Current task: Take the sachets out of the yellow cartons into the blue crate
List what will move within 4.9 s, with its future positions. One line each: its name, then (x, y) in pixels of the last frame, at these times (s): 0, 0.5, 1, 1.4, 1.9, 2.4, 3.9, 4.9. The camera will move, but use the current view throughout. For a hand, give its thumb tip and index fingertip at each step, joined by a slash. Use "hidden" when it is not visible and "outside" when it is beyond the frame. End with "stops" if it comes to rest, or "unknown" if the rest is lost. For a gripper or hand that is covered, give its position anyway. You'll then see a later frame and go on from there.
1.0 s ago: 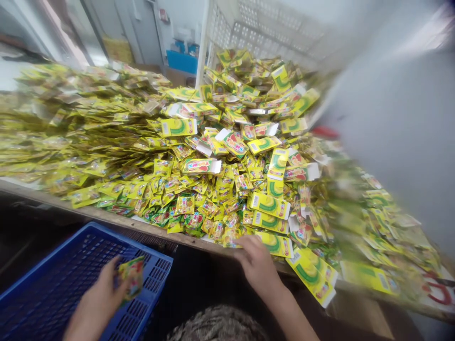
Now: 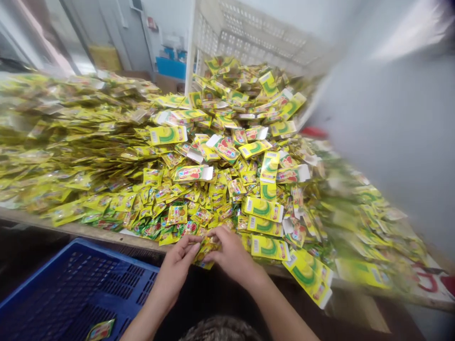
yellow carton: (270, 248) (274, 245) (255, 244) (233, 285) (222, 313) (219, 317) (96, 305) (96, 305)
small yellow and green sachets: (205, 252) (267, 280) (290, 253) (245, 263) hidden hidden hidden hidden
small yellow and green sachets: hidden hidden hidden hidden hidden hidden (207, 223) (247, 262)
left hand: (201, 245)/(203, 243) (256, 252)/(269, 246) (249, 241)/(252, 235) (232, 274)/(236, 272) (230, 304)/(235, 290) (220, 297)/(226, 290) (181, 234)/(176, 238) (249, 225)/(257, 211)
right hand: (201, 257)/(205, 241) (265, 276)/(264, 269) (291, 257)/(293, 250) (248, 265)/(245, 264) (229, 298)/(230, 304) (225, 292)/(225, 290) (207, 223)/(206, 219) (245, 257)/(248, 258)

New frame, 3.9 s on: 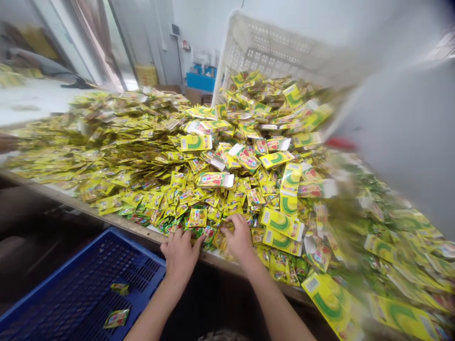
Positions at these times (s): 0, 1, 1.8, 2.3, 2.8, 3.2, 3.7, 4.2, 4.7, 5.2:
yellow carton: (282, 224) (284, 221) (240, 306) (244, 328) (242, 335) outside (242, 330) (242, 338) (242, 337) (237, 339)
small yellow and green sachets: (226, 228) (265, 276) (254, 275) (252, 297) hidden hidden hidden hidden hidden hidden
left hand: (201, 235)/(196, 239) (269, 237)/(278, 223) (247, 288)/(252, 268) (249, 327)/(252, 303) (250, 333)/(253, 311) (245, 313)/(254, 318) (245, 305)/(245, 303) (244, 320)/(246, 320) (244, 325)/(246, 314) (242, 324)/(244, 304)
right hand: (225, 228)/(225, 224) (263, 270)/(266, 272) (257, 277)/(256, 277) (256, 308)/(258, 311) (244, 317)/(248, 323) (250, 311)/(253, 304) (248, 308)/(247, 305) (248, 318)/(249, 318) (249, 323)/(250, 319) (246, 310)/(252, 317)

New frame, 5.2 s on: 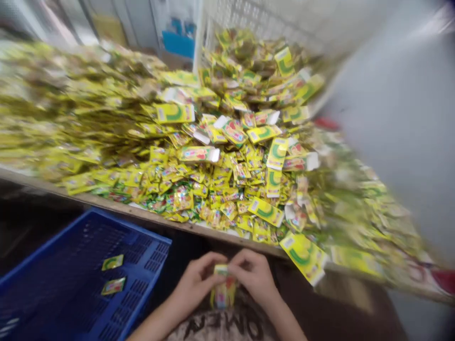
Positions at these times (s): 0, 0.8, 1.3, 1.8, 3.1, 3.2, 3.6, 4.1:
yellow carton: (223, 287) (231, 281) (231, 287) (191, 273) hidden hidden hidden hidden
yellow carton: (303, 258) (303, 258) (303, 258) (303, 258) (303, 258) (305, 247) (289, 229) (239, 277)
small yellow and green sachets: hidden hidden hidden hidden (288, 244) (340, 269) (343, 264) (251, 263)
left hand: (228, 277)/(229, 262) (232, 278)/(233, 257) (230, 268)/(233, 266) (183, 262)/(186, 257) (264, 246)/(268, 234) (286, 258)/(307, 252) (289, 229)/(291, 221) (242, 268)/(246, 261)
right hand: (231, 265)/(236, 270) (240, 259)/(242, 263) (238, 271)/(240, 272) (215, 235)/(211, 238) (294, 244)/(291, 246) (338, 266)/(332, 265) (347, 266)/(340, 262) (249, 267)/(256, 269)

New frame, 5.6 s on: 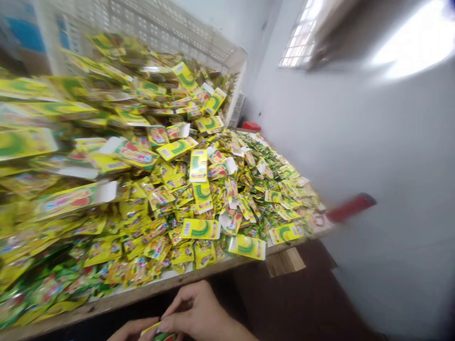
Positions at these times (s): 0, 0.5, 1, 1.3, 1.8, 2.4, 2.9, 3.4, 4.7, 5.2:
yellow carton: (160, 334) outside outside outside stops
small yellow sachet: hidden hidden hidden (143, 262) (130, 286) (197, 274) (248, 259) (227, 293) hidden hidden
small green sachet: hidden hidden hidden (46, 300) (101, 286) (176, 280) (224, 276) hidden hidden hidden
right hand: (158, 334)/(167, 323) outside (123, 291)/(121, 274) (140, 268)/(137, 262) (148, 273)/(151, 264) (204, 281)/(202, 265) (250, 263)/(249, 258) (228, 291)/(231, 286) unknown

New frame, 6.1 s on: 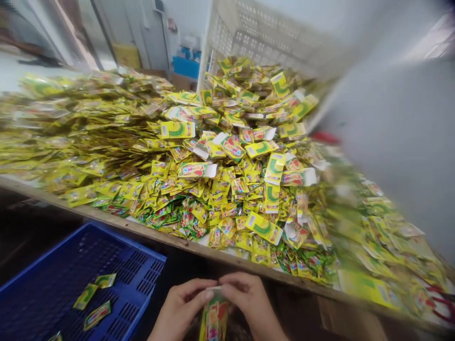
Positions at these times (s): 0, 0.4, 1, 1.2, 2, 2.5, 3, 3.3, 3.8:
yellow carton: (215, 316) (213, 314) (103, 309) (51, 326) stops
yellow carton: (264, 227) (264, 227) (264, 227) (264, 227) (264, 227) (267, 224) (250, 246) (229, 293) (224, 306)
small yellow and green sachets: hidden hidden hidden (200, 216) (217, 235) (279, 260) (280, 234) (241, 261) hidden
left hand: (215, 289)/(218, 287) (217, 295)/(220, 296) (114, 291)/(108, 287) (114, 273)/(114, 257) (217, 240)/(218, 219) (259, 230)/(273, 221) (251, 241)/(250, 231) (233, 273)/(235, 275) (233, 301)/(236, 290)
right hand: (224, 288)/(220, 286) (220, 294)/(221, 295) (206, 240)/(196, 237) (205, 234)/(194, 227) (213, 244)/(217, 230) (279, 261)/(279, 257) (278, 237)/(277, 233) (242, 260)/(245, 267) (231, 286)/(230, 285)

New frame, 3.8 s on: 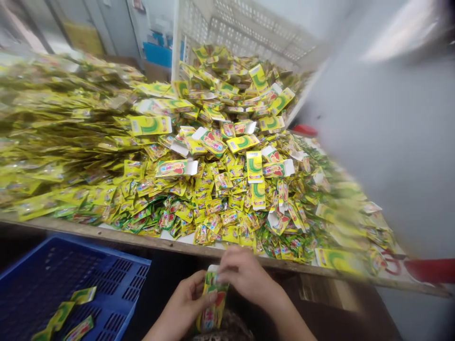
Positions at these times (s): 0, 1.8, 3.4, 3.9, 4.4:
yellow carton: (212, 301) (73, 314) hidden hidden outside
small yellow and green sachets: hidden (184, 218) hidden hidden (218, 278)
left hand: (220, 295)/(223, 284) (102, 280)/(99, 278) (273, 214)/(262, 213) unknown
right hand: (218, 281)/(217, 280) (192, 230)/(186, 219) unknown

